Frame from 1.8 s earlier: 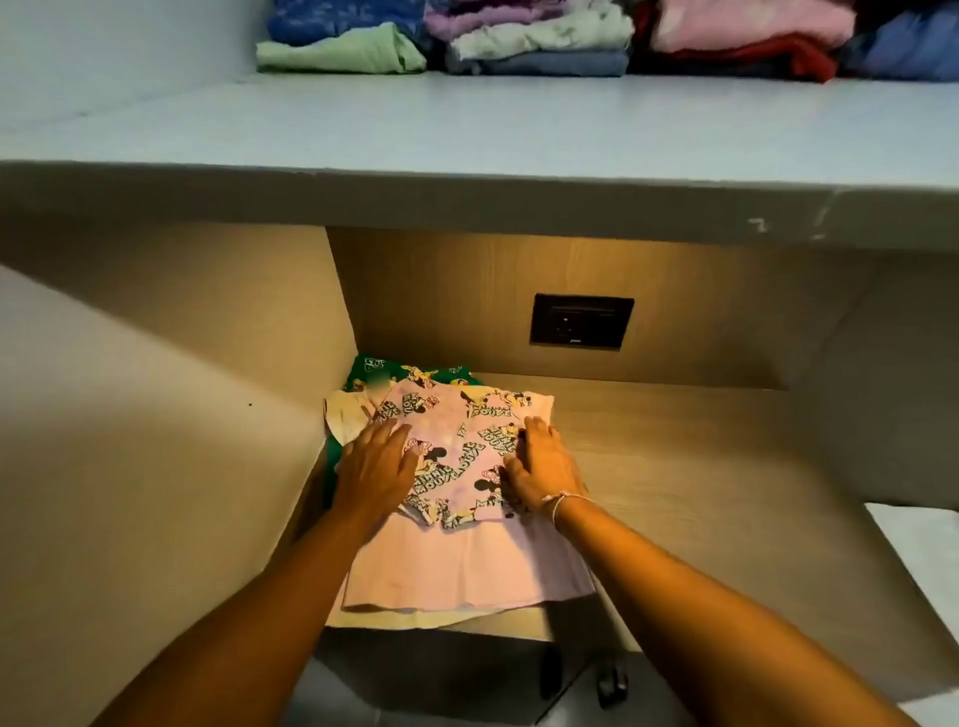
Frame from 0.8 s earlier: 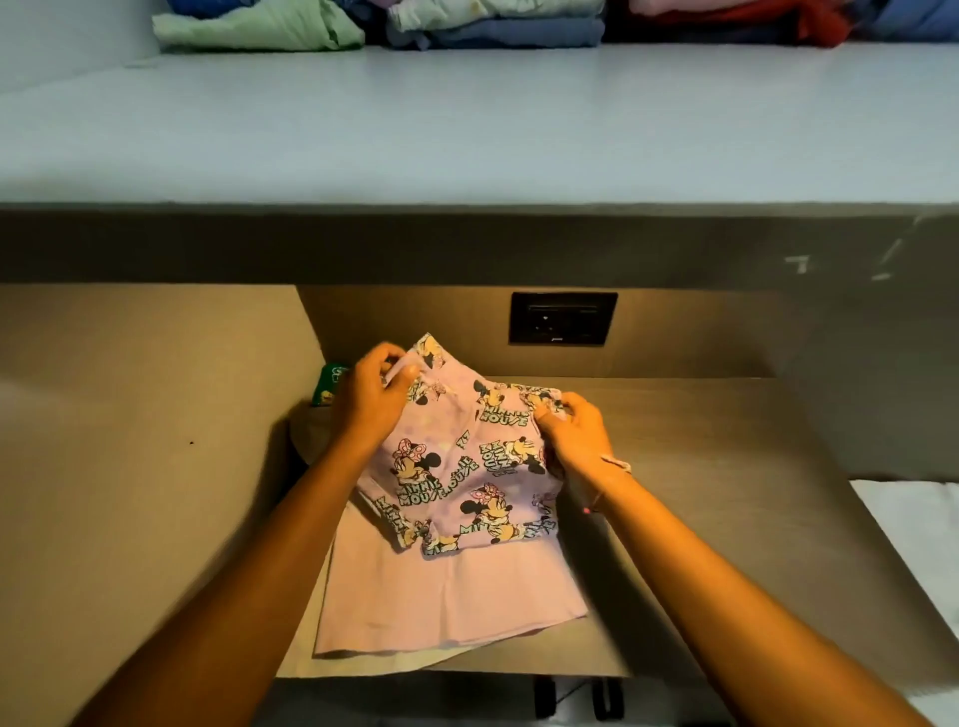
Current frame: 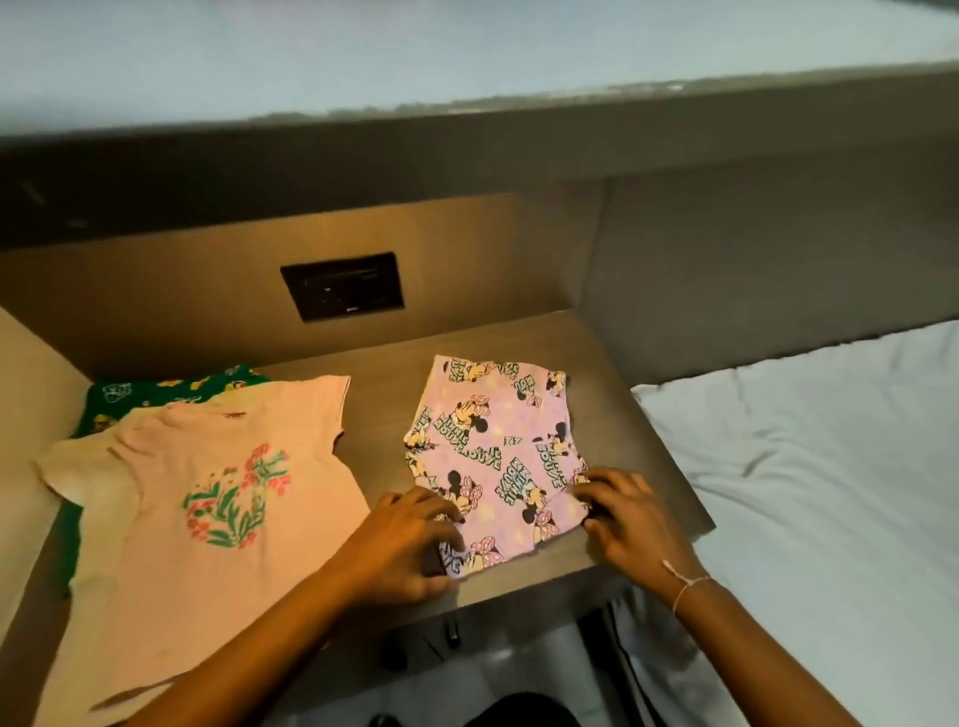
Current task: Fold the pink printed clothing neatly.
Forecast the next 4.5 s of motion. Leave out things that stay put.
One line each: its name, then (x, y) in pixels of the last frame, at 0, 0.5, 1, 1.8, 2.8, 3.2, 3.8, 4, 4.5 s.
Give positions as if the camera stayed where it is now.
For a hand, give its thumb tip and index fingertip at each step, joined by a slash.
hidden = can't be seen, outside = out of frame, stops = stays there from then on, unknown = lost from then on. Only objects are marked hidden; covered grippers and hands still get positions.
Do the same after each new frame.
pink Minnie Mouse print shorts: (496, 462) (501, 453) (520, 470) (499, 488) (490, 490) (522, 476) (628, 473) (624, 468) (622, 457)
left hand: (458, 583)/(463, 549) (423, 500)/(437, 504) (482, 390)/(464, 374) (490, 616)/(493, 527) (458, 478)/(410, 469) (490, 462)/(473, 450) (612, 481)/(589, 428) (616, 490)/(590, 435) (408, 568)/(395, 539)
right hand: (584, 521)/(572, 490) (587, 514)/(577, 505) (581, 446)/(594, 426) (547, 606)/(536, 527) (512, 488)/(525, 440) (535, 499)/(553, 483) (658, 488)/(676, 451) (648, 493)/(656, 450) (501, 488)/(506, 441)

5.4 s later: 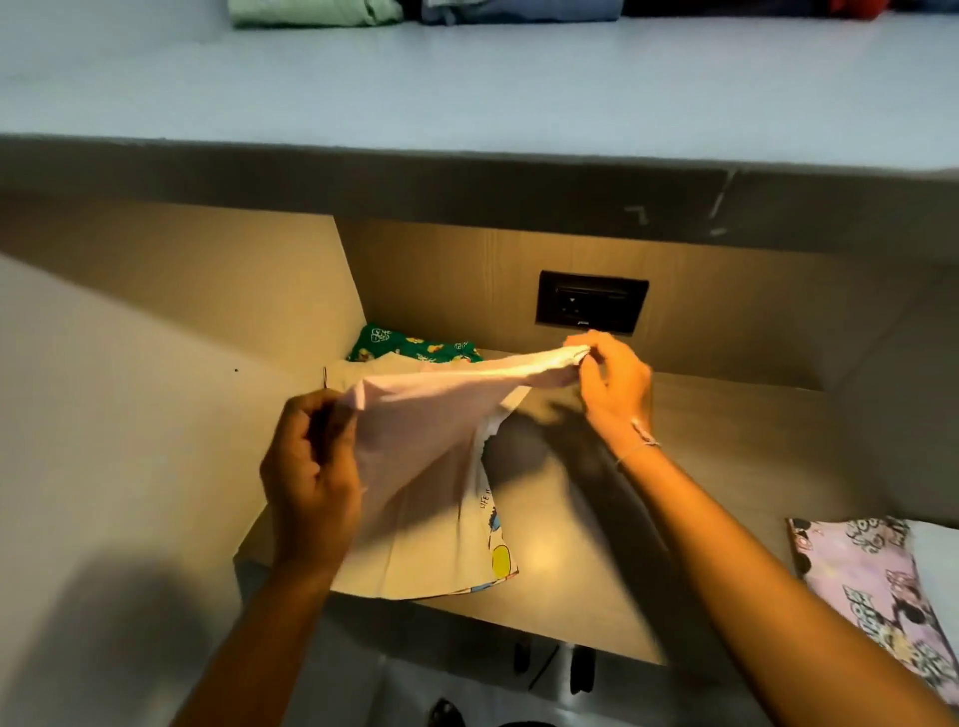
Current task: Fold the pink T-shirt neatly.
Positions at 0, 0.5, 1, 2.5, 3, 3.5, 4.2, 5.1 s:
pink floral T-shirt: (442, 412) (656, 320) (625, 521) (622, 515) (629, 531) (656, 514) (643, 514) (629, 515)
left hand: (351, 404)/(353, 393) (508, 286)/(518, 277) (494, 561)/(503, 553) (551, 454)/(549, 441) (528, 513)/(534, 489) (611, 470)/(608, 443) (600, 661)/(620, 603) (594, 453)/(569, 450)
right hand: (587, 358)/(566, 346) (875, 327)/(853, 307) (735, 657)/(726, 629) (703, 502)/(703, 490) (743, 578)/(717, 539) (739, 639)/(715, 588) (655, 673)/(650, 610) (646, 465)/(668, 450)

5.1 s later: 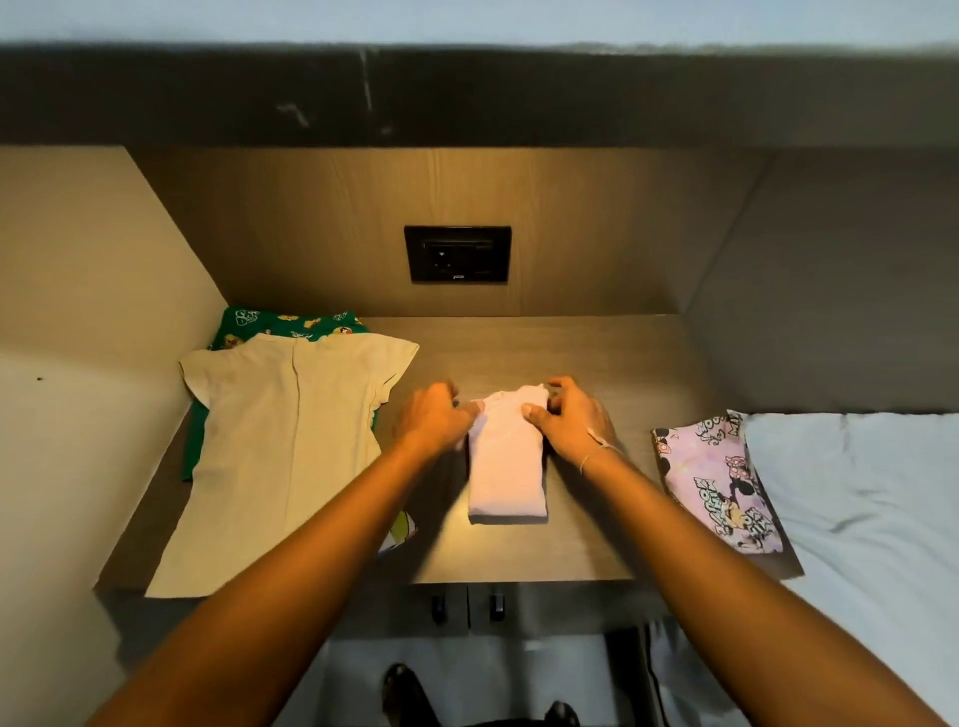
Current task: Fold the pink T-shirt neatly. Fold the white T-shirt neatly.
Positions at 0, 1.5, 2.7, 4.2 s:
pink floral T-shirt: (508, 454) (743, 482) (715, 463) (715, 463)
white T-shirt: (285, 450) (285, 450) (288, 429) (489, 474)
left hand: (479, 402)/(456, 404) (714, 518)/(691, 431) (304, 458)/(304, 455) (401, 480)/(407, 461)
right hand: (525, 405)/(547, 388) (731, 470)/(742, 422) (374, 421)/(349, 380) (592, 518)/(570, 482)

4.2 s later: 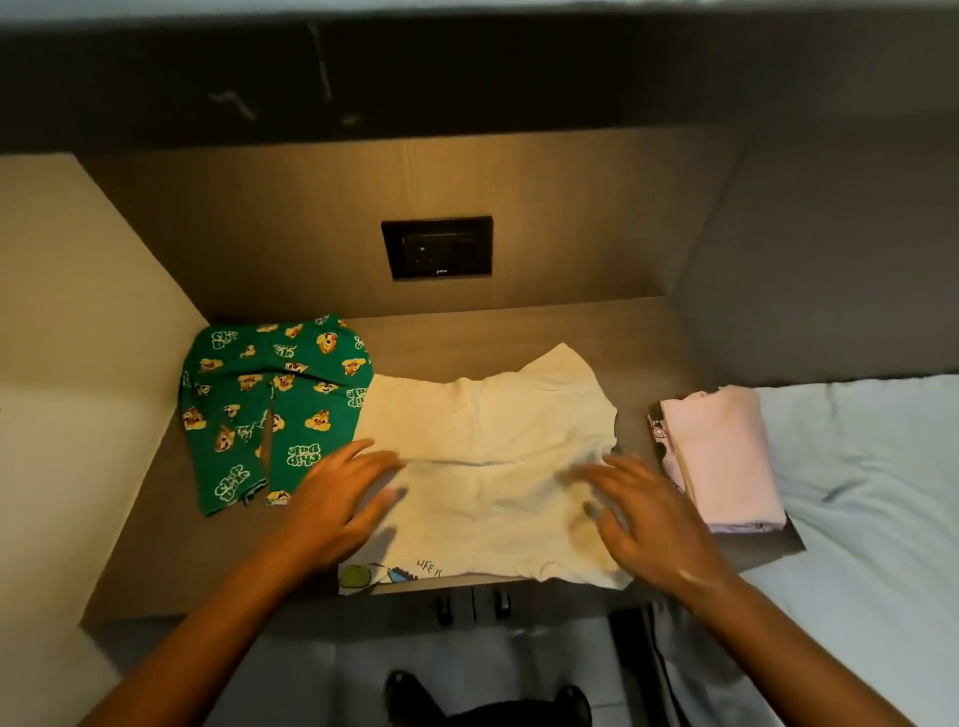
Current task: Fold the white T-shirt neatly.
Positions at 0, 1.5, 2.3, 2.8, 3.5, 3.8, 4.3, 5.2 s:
white T-shirt: (487, 472) (489, 376) (506, 464) (504, 469) (499, 463) (519, 445) (511, 431) (511, 488)
left hand: (397, 487)/(402, 466) (371, 389)/(367, 378) (443, 438)/(435, 402) (421, 431)/(417, 417) (463, 483)/(447, 443) (486, 407)/(485, 382) (501, 497)/(508, 438) (495, 498)/(497, 494)
right hand: (595, 512)/(570, 476) (615, 398)/(614, 384) (566, 438)/(570, 396) (580, 438)/(573, 421) (610, 504)/(589, 470) (589, 544)/(567, 503) (542, 564)/(532, 508) (549, 513)/(544, 488)

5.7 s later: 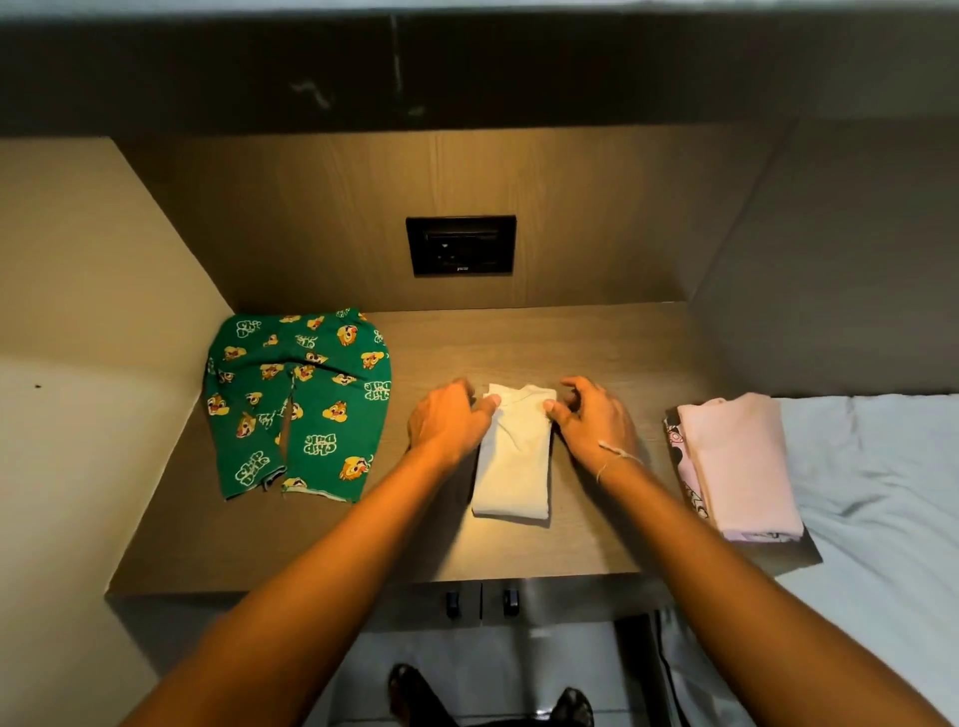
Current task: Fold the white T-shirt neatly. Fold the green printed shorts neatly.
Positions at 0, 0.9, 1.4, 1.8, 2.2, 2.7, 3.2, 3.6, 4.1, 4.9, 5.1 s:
white T-shirt: (514, 453) (621, 438) (783, 455) (780, 470) (756, 468) (731, 453) stops
green cartoon print shorts: (297, 399) (297, 399) (297, 399) (297, 399) (297, 399) (297, 399) (284, 422) (305, 450) (407, 278) (497, 457) (489, 450)
left hand: (493, 396)/(475, 404) (593, 435)/(560, 361) (735, 461)/(695, 388) (759, 505)/(738, 409) (741, 510)/(714, 414) (372, 475)/(355, 458) (264, 516)/(267, 513) (153, 461)/(154, 455) (222, 242)/(228, 233) (450, 401)/(446, 363) (447, 401)/(441, 356)
right hand: (548, 402)/(557, 385) (604, 432)/(629, 386) (767, 446)/(798, 414) (754, 454)/(776, 395) (739, 454)/(763, 402) (489, 439)/(481, 387) (372, 393)/(358, 380) (425, 372)/(413, 363) (528, 266)/(519, 253) (554, 495)/(582, 444) (557, 478)/(581, 428)

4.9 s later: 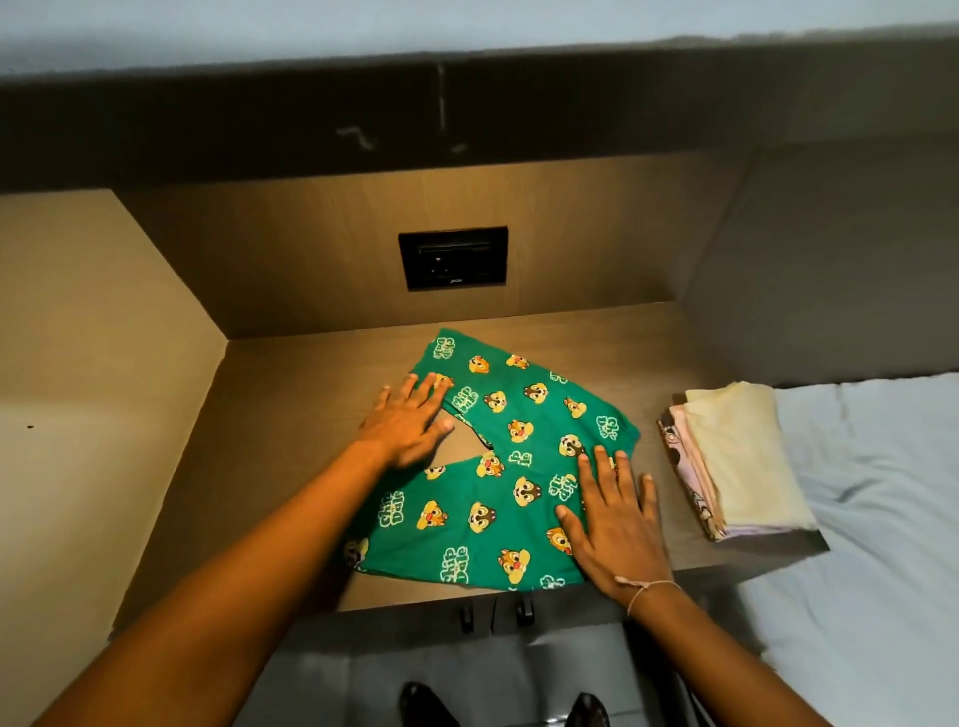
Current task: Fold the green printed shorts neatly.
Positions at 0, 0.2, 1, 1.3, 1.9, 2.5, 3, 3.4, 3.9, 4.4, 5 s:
green cartoon print shorts: (502, 468) (493, 460) (501, 465) (505, 468) (516, 454) (518, 443) (488, 448) (471, 449) (487, 485) stops
left hand: (452, 414)/(445, 376) (449, 414)/(439, 369) (349, 546)/(348, 547) (337, 456)/(344, 462) (440, 351)/(450, 355) (514, 425)/(489, 383) (481, 409)/(469, 351) (470, 608)/(463, 521) (445, 599)/(464, 566) (460, 439)/(449, 453) (465, 469)/(451, 477)
right hand: (564, 503)/(587, 450) (565, 485)/(585, 433) (590, 544)/(599, 544) (601, 547)/(599, 551) (625, 483)/(624, 490) (552, 478)/(557, 432) (518, 524)/(526, 477) (516, 605)/(495, 523) (545, 600)/(528, 572) (510, 441)/(519, 433) (514, 480)/(530, 465)

